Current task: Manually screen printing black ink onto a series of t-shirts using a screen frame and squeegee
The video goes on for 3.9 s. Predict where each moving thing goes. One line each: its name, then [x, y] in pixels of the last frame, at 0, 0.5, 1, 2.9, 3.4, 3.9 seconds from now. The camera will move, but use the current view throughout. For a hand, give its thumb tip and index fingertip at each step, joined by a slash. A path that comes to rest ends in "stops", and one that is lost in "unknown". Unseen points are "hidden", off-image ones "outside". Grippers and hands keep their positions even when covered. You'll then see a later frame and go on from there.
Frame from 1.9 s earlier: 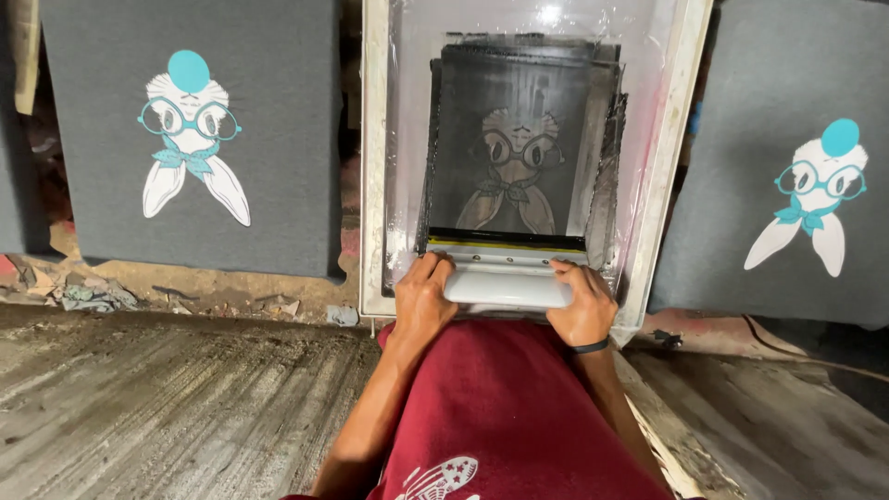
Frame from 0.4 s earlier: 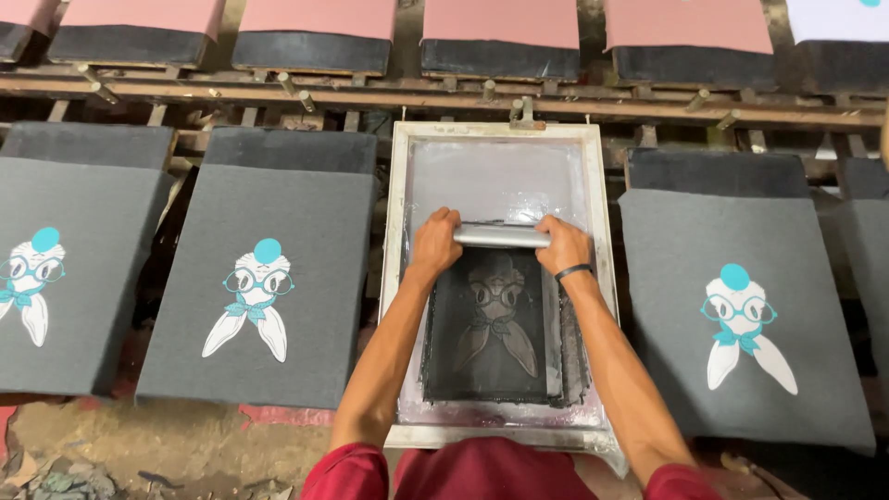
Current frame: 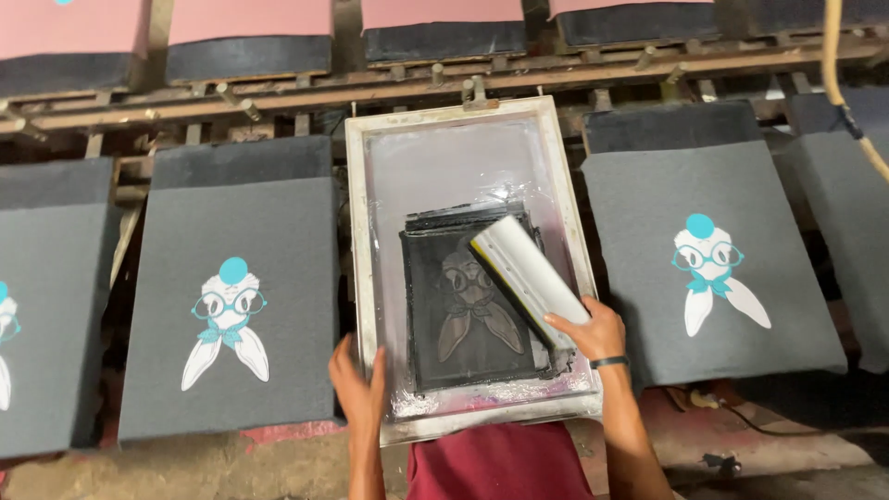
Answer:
white-framed printing screen: [469, 264] [469, 266] [478, 268] [289, 349] [297, 376] [461, 280]
metal-handled squeegee: [528, 281] [561, 298] [565, 295] [382, 376] [397, 373] [571, 308]
left hand: [384, 350]/[358, 340] [362, 382]/[370, 413] [361, 384]/[372, 415] unknown
right hand: [548, 318]/[569, 309] [575, 328]/[584, 312] [575, 330]/[588, 310] [429, 418]/[438, 402] [441, 409]/[445, 385] [584, 347]/[592, 326]

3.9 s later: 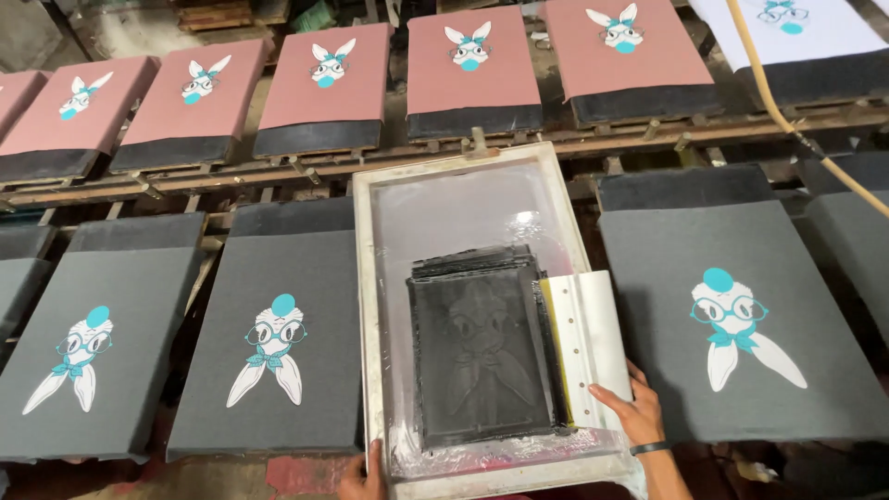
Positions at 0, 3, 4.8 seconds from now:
white-framed printing screen: [479, 319] [519, 302] [267, 499]
metal-handled squeegee: [583, 350] [592, 366] hidden
left hand: [377, 445]/[381, 464] [398, 495]/[389, 496] outside
right hand: [595, 388]/[605, 369] [607, 412]/[598, 392] unknown

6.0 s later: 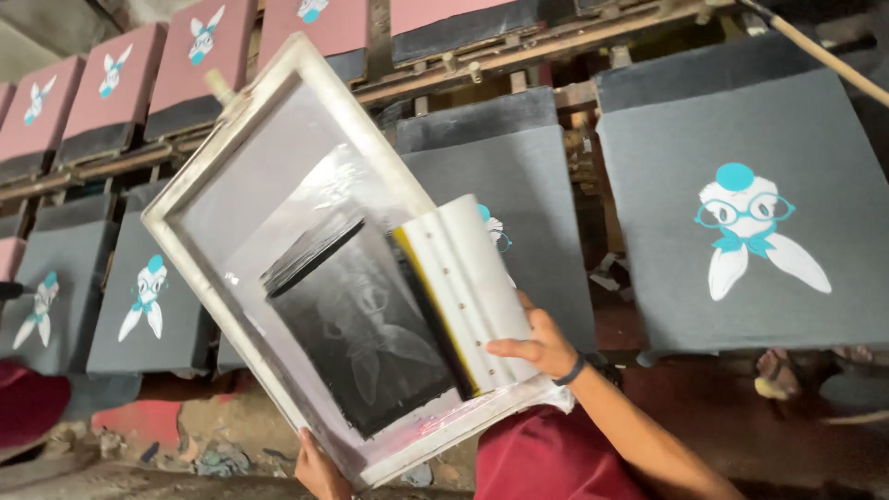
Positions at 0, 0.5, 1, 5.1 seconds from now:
white-framed printing screen: [347, 264] [483, 218] [491, 209] [616, 186]
metal-handled squeegee: [463, 296] [595, 243] [593, 230] hidden
left hand: [300, 432]/[315, 438] [370, 312]/[380, 338] [381, 287]/[379, 298] [470, 281]/[465, 286]
right hand: [490, 346]/[488, 304] [590, 278]/[597, 272] [586, 260]/[598, 252] unknown

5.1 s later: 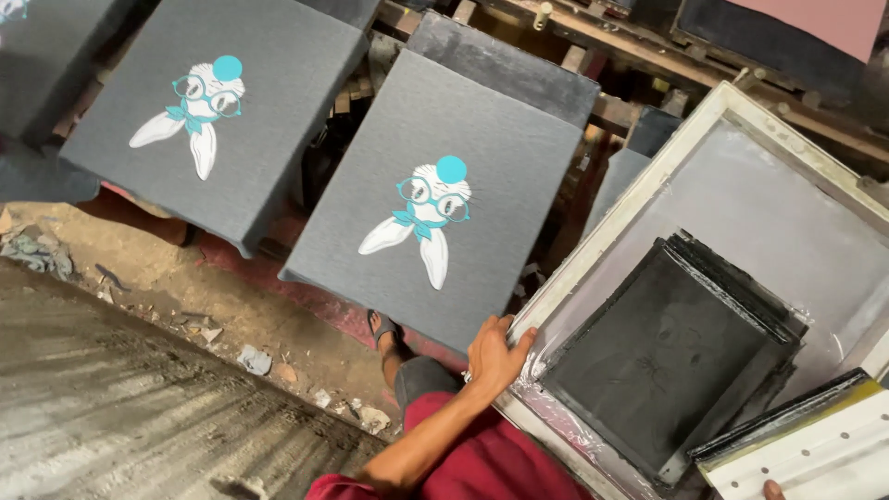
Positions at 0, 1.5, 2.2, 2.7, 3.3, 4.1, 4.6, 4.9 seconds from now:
white-framed printing screen: [715, 319] [564, 252] stops
metal-handled squeegee: hidden [635, 299] [563, 263] [522, 373] [564, 261] [567, 271] [551, 289] [533, 341]
left hand: [534, 333]/[516, 326] [463, 286]/[431, 257] [514, 256]/[517, 248] [464, 374]/[477, 362] [511, 263]/[521, 251] [516, 268]/[520, 255] [506, 280]/[512, 273] [482, 339]/[489, 333]

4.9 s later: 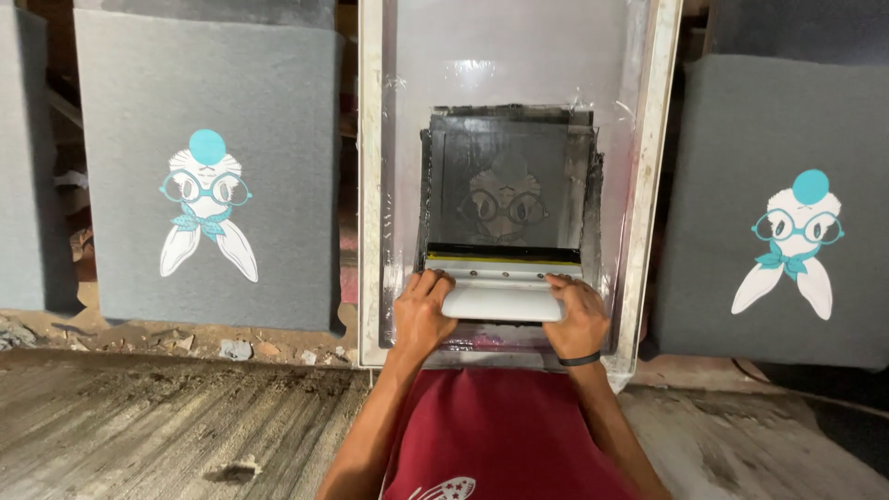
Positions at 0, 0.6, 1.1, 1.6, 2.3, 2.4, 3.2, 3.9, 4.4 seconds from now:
white-framed printing screen: [511, 153] [511, 153] [511, 153] [511, 153] [511, 153] [511, 153] [511, 153] [521, 173] [530, 166]
metal-handled squeegee: [501, 286] [499, 344] [510, 154] [502, 296] [515, 168] [508, 174] [518, 135] [627, 217] [628, 221]
left hand: [447, 301]/[452, 295] [446, 353]/[446, 338] [464, 169]/[452, 154] [445, 314]/[447, 303] [454, 187]/[449, 181] [452, 188]/[452, 179] [465, 147]/[457, 111] [363, 294]/[364, 303] [365, 282]/[369, 294]
right hand: [549, 293]/[549, 297] [558, 357]/[554, 337] [556, 171]/[566, 156] [551, 311]/[551, 304] [562, 184]/[571, 176] [559, 177]/[558, 172] [571, 150]/[576, 129] [635, 273]/[624, 260] [619, 268]/[639, 267]

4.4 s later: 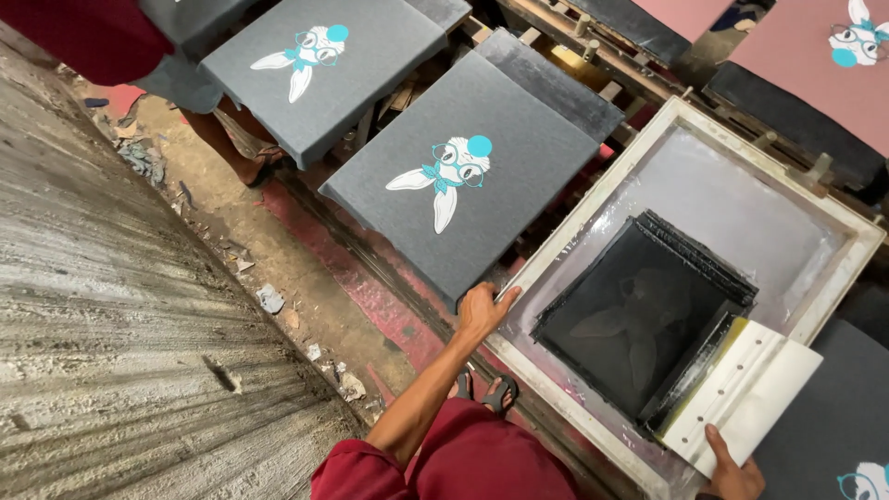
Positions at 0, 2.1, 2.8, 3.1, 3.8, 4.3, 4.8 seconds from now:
white-framed printing screen: [683, 299] [730, 331] [799, 371] [706, 338] [673, 306] [704, 295] [705, 303]
metal-handled squeegee: [733, 394] [738, 386] [824, 463] [774, 443] [746, 409] [775, 404] [627, 337]
right hand: [708, 426]/[720, 443] [718, 427]/[710, 413] outside/[807, 496] [775, 487]/[768, 469] [739, 442]/[739, 431] [731, 438]/[748, 423] [672, 326]/[667, 305]

